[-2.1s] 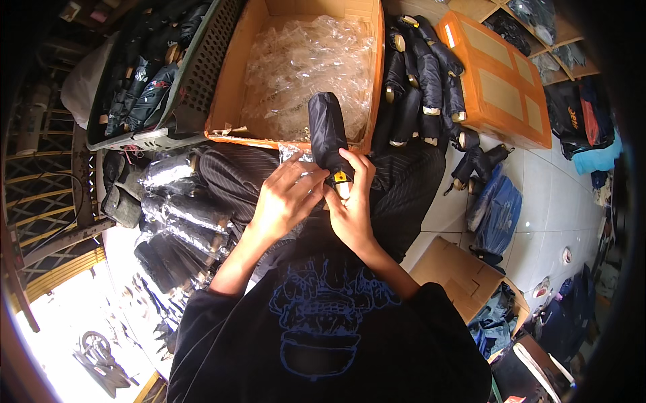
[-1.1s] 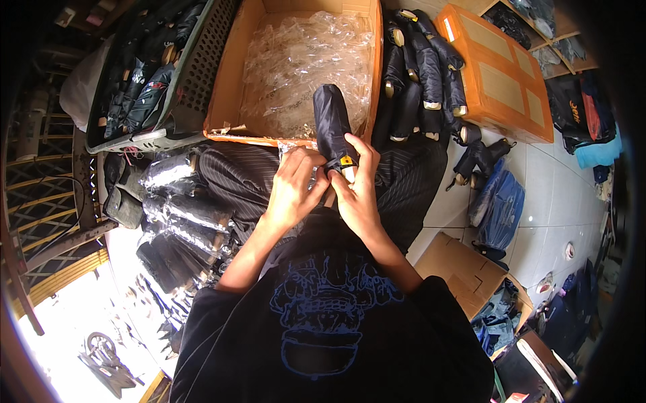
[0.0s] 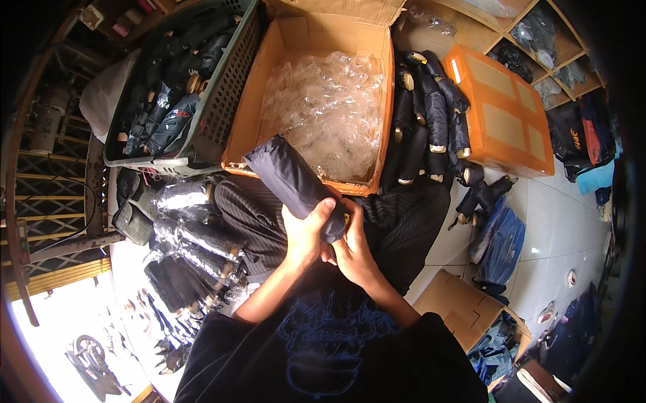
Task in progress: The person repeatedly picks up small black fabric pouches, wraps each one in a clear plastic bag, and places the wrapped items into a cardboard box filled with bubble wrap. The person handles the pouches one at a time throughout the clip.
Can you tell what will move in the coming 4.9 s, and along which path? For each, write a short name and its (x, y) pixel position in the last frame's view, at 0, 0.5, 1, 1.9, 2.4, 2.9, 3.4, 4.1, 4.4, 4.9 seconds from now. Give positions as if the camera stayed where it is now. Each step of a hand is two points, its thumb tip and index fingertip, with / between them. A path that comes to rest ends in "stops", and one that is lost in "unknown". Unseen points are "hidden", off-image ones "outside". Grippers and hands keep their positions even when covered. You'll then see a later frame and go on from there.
black sleeved folding umbrella with yellow tag: (297, 187) (363, 197) (345, 219) (353, 205) (349, 203) (356, 239) stops
clear plastic bag: (308, 197) (308, 197) (312, 218) (306, 185) (305, 185) (322, 189) (307, 151) (312, 149) (338, 149) (317, 153)
left hand: (330, 200)/(327, 194) (331, 216)/(326, 186) (306, 215)/(303, 210) (309, 202)/(310, 202) (313, 221)/(310, 214) (318, 210)/(320, 202) (322, 214)/(327, 203) (329, 220)/(333, 211) (320, 207)/(317, 197) (328, 215)/(337, 207)
right hand: (328, 225)/(335, 201) (361, 220)/(356, 193) (353, 227)/(338, 215) (368, 210)/(340, 204) (358, 205)/(341, 201) (365, 235)/(349, 221) (350, 244)/(355, 202) (355, 250)/(357, 199) (352, 255)/(354, 204) (351, 255)/(356, 206)

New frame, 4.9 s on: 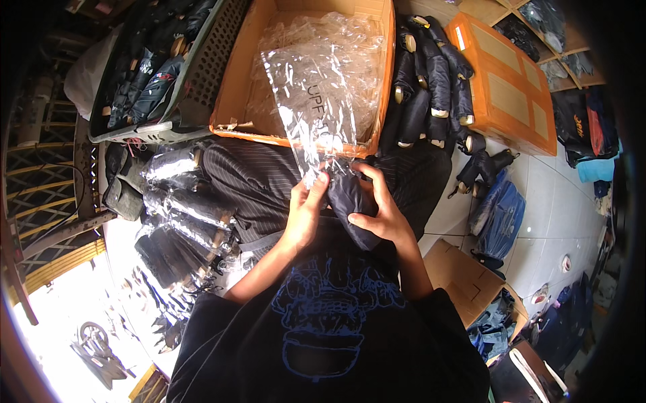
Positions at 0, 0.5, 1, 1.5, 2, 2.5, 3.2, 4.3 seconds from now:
black sleeved folding umbrella with yellow tag: (350, 204) (344, 202) (331, 171) (304, 150) (255, 169) (158, 172) (173, 159) (173, 159)
clear plastic bag: (311, 109) (302, 120) (311, 136) (294, 143) (256, 171) (158, 172) (173, 159) (173, 159)
black sleeved folding umbrella: (414, 118) (414, 118) (414, 118) (414, 118) (414, 118) (414, 118) (411, 116) (360, 137)
left hand: (323, 176)/(333, 168) (332, 171)/(328, 149) (344, 189)/(337, 169) (325, 158)/(337, 153) (279, 166)/(275, 156) (166, 164)/(170, 170) (183, 160)/(180, 157) (343, 162)/(344, 153)
right hand: (349, 219)/(353, 167) (338, 213)/(354, 168) (344, 193)/(346, 177) (333, 207)/(336, 177) (323, 202)/(324, 196) (331, 184)/(329, 182) (402, 121)/(421, 118) (352, 174)/(375, 132)

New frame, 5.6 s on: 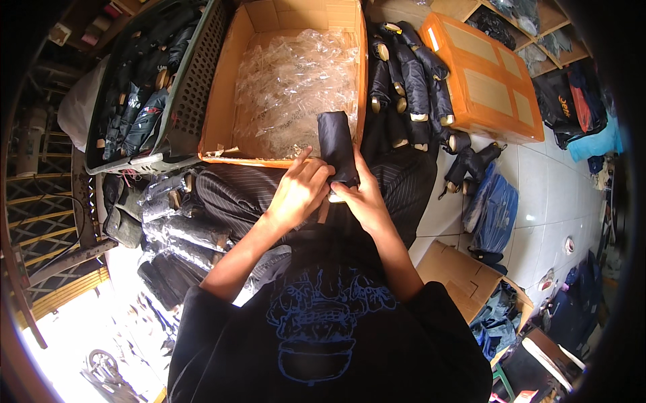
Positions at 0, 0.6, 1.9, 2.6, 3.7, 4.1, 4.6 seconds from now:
black sleeved folding umbrella: (337, 154) (328, 153) (285, 159) (291, 153) (300, 156) (294, 153) (298, 158)
left hand: (323, 187)/(331, 170) (321, 184)/(322, 174) (276, 140)/(273, 139) (297, 137)/(286, 136) (303, 140)/(291, 141) (303, 137)/(284, 141) (306, 138)/(291, 142)
right hand: (332, 185)/(353, 144) (328, 187)/(344, 147) (315, 193)/(318, 159) (321, 191)/(320, 175) (341, 191)/(331, 176) (335, 188)/(329, 175) (338, 186)/(332, 177)

